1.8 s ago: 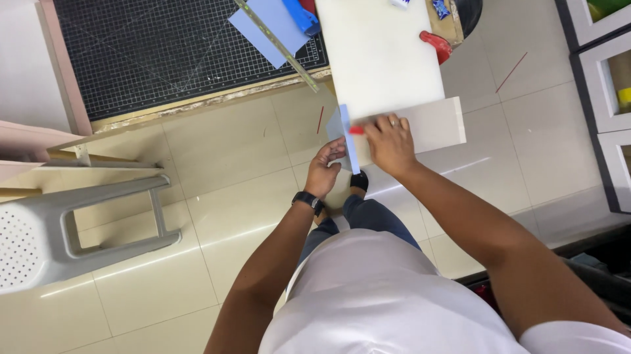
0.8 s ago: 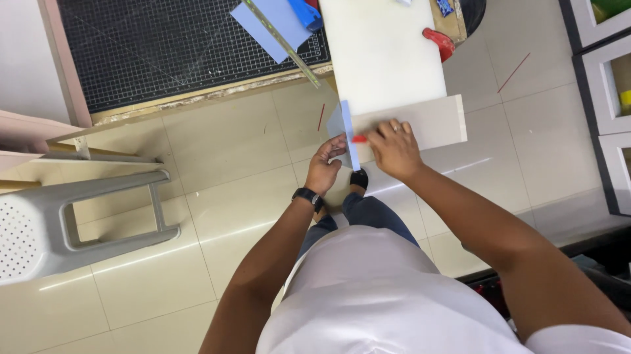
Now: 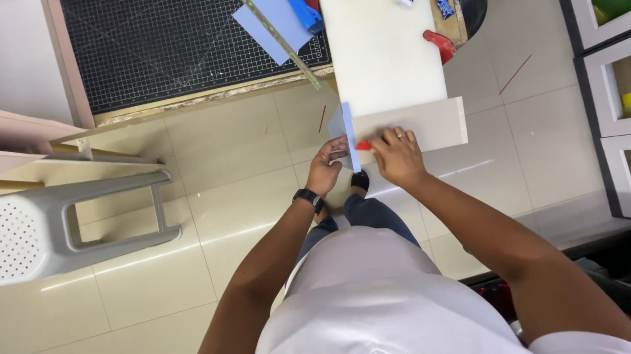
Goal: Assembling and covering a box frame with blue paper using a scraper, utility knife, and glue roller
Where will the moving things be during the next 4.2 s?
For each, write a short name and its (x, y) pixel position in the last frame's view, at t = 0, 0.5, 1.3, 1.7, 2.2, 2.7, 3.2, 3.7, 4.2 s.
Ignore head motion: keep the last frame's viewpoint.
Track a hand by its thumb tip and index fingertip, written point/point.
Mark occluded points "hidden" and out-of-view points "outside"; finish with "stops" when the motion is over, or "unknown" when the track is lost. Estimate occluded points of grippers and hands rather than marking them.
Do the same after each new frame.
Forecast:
red plastic scraper: (365, 146) (361, 142) (354, 133) (357, 163) (359, 165) (360, 167) (359, 164) (345, 94) (376, 57)
left hand: (336, 166)/(344, 137) (336, 166)/(344, 138) (340, 165)/(343, 139) (339, 166)/(346, 138) (338, 166)/(345, 138) (337, 164)/(345, 137) (337, 163)/(345, 137) (336, 163)/(345, 137) (344, 151)/(347, 140)
right hand: (371, 152)/(375, 148) (369, 147)/(369, 143) (361, 138)/(359, 134) (366, 161)/(364, 160) (367, 159)/(367, 160) (369, 158)/(367, 159) (367, 158)/(366, 158) (352, 103)/(349, 89) outside

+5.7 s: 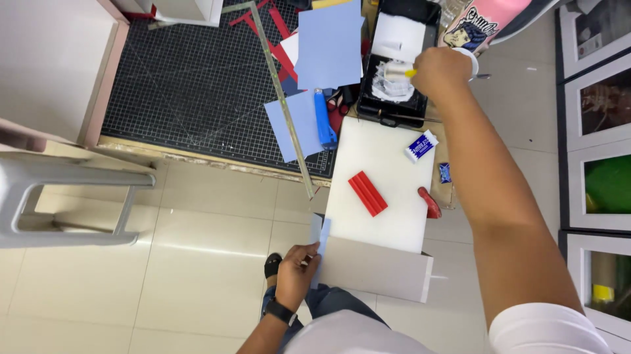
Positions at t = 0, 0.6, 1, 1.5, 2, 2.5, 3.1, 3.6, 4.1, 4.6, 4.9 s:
yellow-handled glue roller: (410, 73) (410, 78) (434, 114) (432, 325) (433, 315) (406, 309) (374, 294) (343, 315) (329, 290) (321, 297) (317, 302)
left hand: (316, 257)/(319, 246) (317, 256)/(318, 245) (326, 276)/(317, 248) (331, 287)/(312, 241) (333, 288)/(313, 240) (333, 288)/(312, 240) (332, 286)/(311, 240) stops
right hand: (424, 78)/(421, 75) (423, 79)/(432, 74) (444, 136)/(443, 114) (436, 353)/(440, 336) (435, 337)/(438, 318) (404, 331)/(410, 311) (373, 314)/(380, 294) (342, 337)/(349, 315) (329, 312)/(336, 291) (323, 318)/(328, 298) (320, 323)/(325, 306)

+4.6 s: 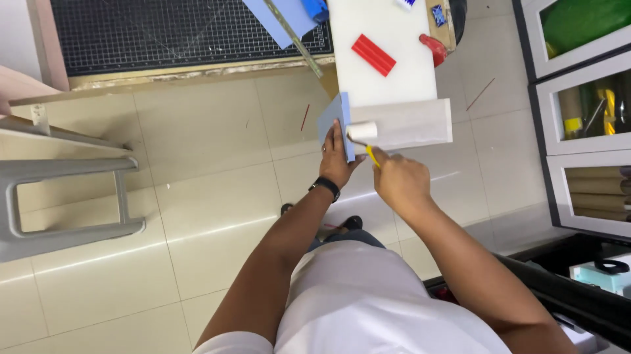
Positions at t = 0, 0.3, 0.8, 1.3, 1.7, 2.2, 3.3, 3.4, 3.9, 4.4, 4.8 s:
yellow-handled glue roller: (370, 149) (368, 155) (368, 157) (365, 134) (366, 133) (378, 140) (407, 142) (407, 142) (435, 139) (465, 137) (476, 136)
left hand: (364, 157)/(333, 120) (363, 158)/(334, 121) (363, 158)/(334, 121) (362, 158)/(334, 122) (362, 158)/(334, 122) (362, 157)/(334, 121) (368, 157)/(333, 120) (369, 156)/(333, 120) (376, 156)/(334, 122) stops
right hand: (377, 168)/(375, 154) (377, 172)/(374, 161) (378, 173)/(373, 165) (375, 151)/(373, 140) (376, 150)/(373, 141) (389, 156)/(386, 148) (431, 146)/(415, 142) (430, 148)/(416, 143) (458, 145)/(443, 140) (487, 141)/(473, 135) (498, 140)/(485, 135)

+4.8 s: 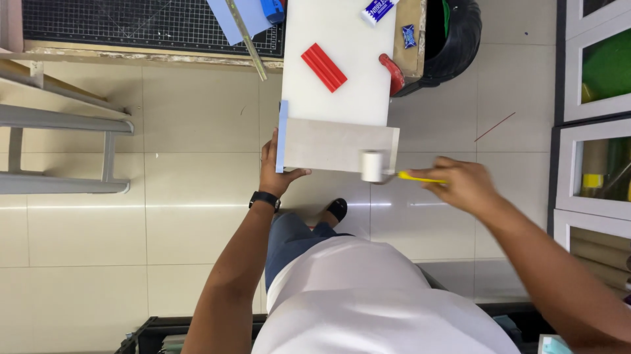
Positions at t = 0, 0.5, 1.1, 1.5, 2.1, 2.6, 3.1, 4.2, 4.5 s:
yellow-handled glue roller: (402, 175) (439, 173) (382, 147) (389, 140) (429, 145) (378, 143) (323, 143) (304, 147) (327, 150)
right hand: (423, 185)/(410, 176) (461, 183)/(448, 168) (401, 157)/(392, 148) (410, 150)/(399, 140) (446, 152)/(435, 142) (395, 153)/(386, 146) (339, 156)/(336, 150) (324, 159)/(313, 150) (345, 160)/(334, 152)

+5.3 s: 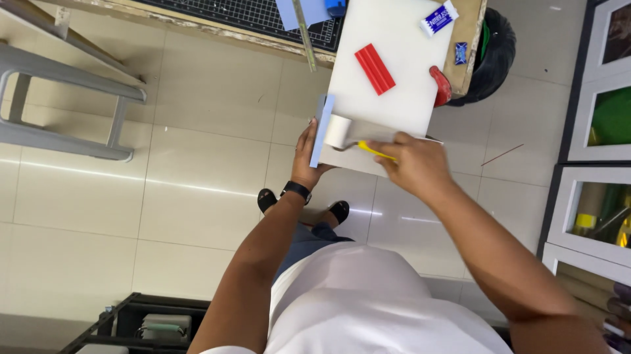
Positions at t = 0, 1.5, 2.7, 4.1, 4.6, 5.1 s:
yellow-handled glue roller: (363, 146) (373, 164) (414, 189) (322, 176) (326, 153) (326, 145)
cardboard box frame with blue paper: (367, 146) (372, 147) (374, 147) (365, 140) (362, 138) (359, 135)
left hand: (341, 165)/(313, 118) (340, 164)/(313, 117) (342, 166)/(311, 118) (325, 166)/(309, 110) (321, 163)/(310, 112) (309, 166)/(308, 113)
right hand: (378, 159)/(368, 150) (393, 178)/(388, 177) (435, 204)/(427, 197) (311, 189)/(319, 174) (313, 165)/(322, 153) (313, 156)/(323, 145)

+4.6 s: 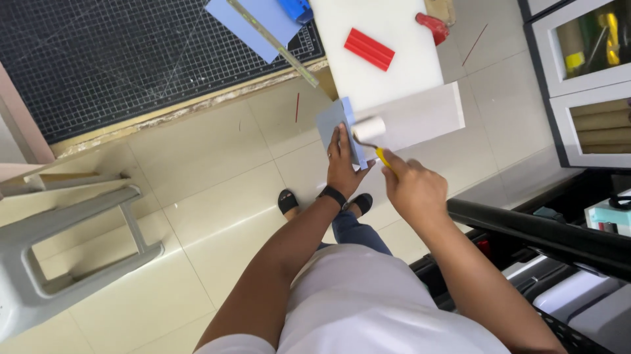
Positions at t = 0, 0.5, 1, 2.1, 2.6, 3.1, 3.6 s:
yellow-handled glue roller: (380, 152) (377, 145) (386, 165) outside outside stops
left hand: (374, 162)/(341, 124) (367, 170)/(342, 127) (363, 174)/(342, 127) (343, 154)/(339, 126) (344, 145)/(344, 112) (345, 157)/(352, 124) (349, 173)/(359, 148)
right hand: (386, 172)/(385, 156) (382, 164)/(381, 149) (392, 183)/(390, 171) outside (391, 196)/(381, 193) (375, 170)/(368, 162) (375, 169)/(367, 161)

